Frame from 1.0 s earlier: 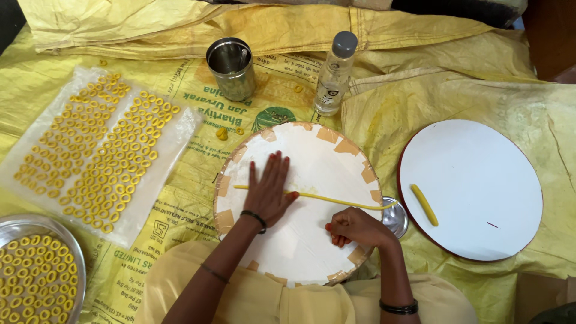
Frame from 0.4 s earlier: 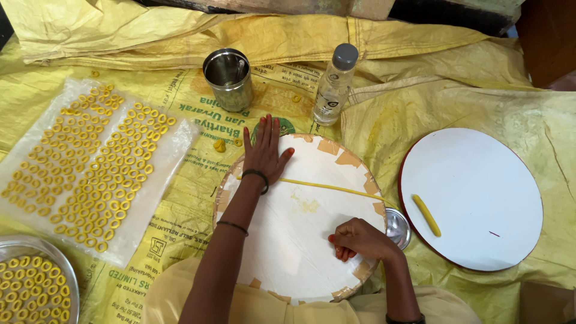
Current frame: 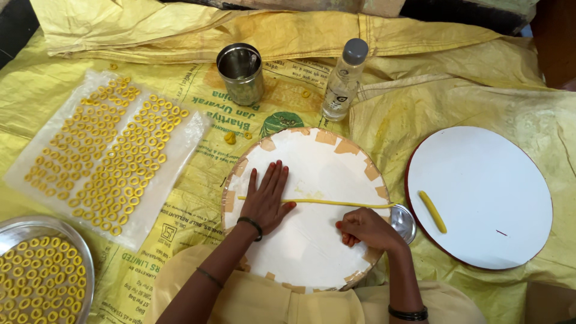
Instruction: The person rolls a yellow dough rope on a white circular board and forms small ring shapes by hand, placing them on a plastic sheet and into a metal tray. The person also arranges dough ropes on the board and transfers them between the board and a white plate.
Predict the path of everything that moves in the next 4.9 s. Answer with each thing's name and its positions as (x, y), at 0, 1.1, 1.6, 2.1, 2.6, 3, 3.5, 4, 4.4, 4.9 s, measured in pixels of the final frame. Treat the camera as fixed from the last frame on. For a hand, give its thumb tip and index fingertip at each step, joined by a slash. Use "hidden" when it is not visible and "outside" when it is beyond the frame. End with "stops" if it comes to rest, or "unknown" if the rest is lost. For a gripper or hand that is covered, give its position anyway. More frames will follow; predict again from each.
long thin yellow dough rope: (317, 202) (318, 196) (315, 175) (313, 193) (311, 176) (315, 194) (312, 176) (306, 177) stops
left hand: (296, 200)/(283, 165) (286, 197)/(272, 164) (285, 154)/(268, 122) (282, 193)/(264, 161) (276, 164)/(258, 134) (279, 204)/(266, 172) (280, 149)/(262, 121) (304, 209)/(291, 173) (285, 161)/(268, 135) (284, 179)/(271, 149)
right hand: (336, 225)/(346, 239) (339, 214)/(350, 231) (339, 215)/(348, 233) (340, 210)/(350, 228) (339, 210)/(349, 228) (339, 208)/(349, 226) (333, 217)/(343, 234) stops

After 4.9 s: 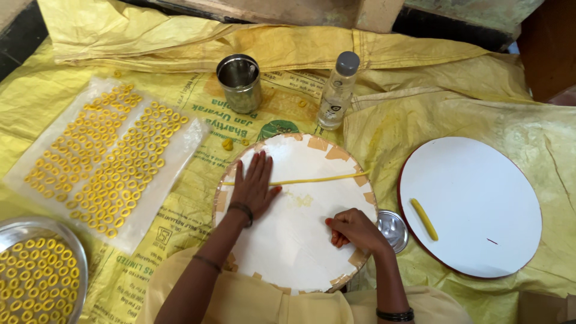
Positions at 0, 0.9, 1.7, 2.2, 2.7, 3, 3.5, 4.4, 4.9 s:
long thin yellow dough rope: (299, 181) (297, 180) (298, 193) (298, 192) (298, 205) (289, 192) (298, 205) (308, 196) (334, 203)
left hand: (280, 186)/(267, 157) (270, 161)/(256, 134) (322, 178)/(303, 150) (321, 187)/(312, 157) (350, 190)/(332, 161) (339, 158)/(320, 133) (348, 207)/(339, 174) (237, 203)/(236, 202) (290, 229)/(292, 224)
right hand: (327, 220)/(335, 238) (328, 221)/(336, 238) (327, 220)/(333, 236) (325, 222)/(332, 238) (353, 215)/(353, 233) (356, 212)/(357, 232) (359, 205)/(355, 220) (358, 204)/(354, 212) (304, 241)/(302, 220)

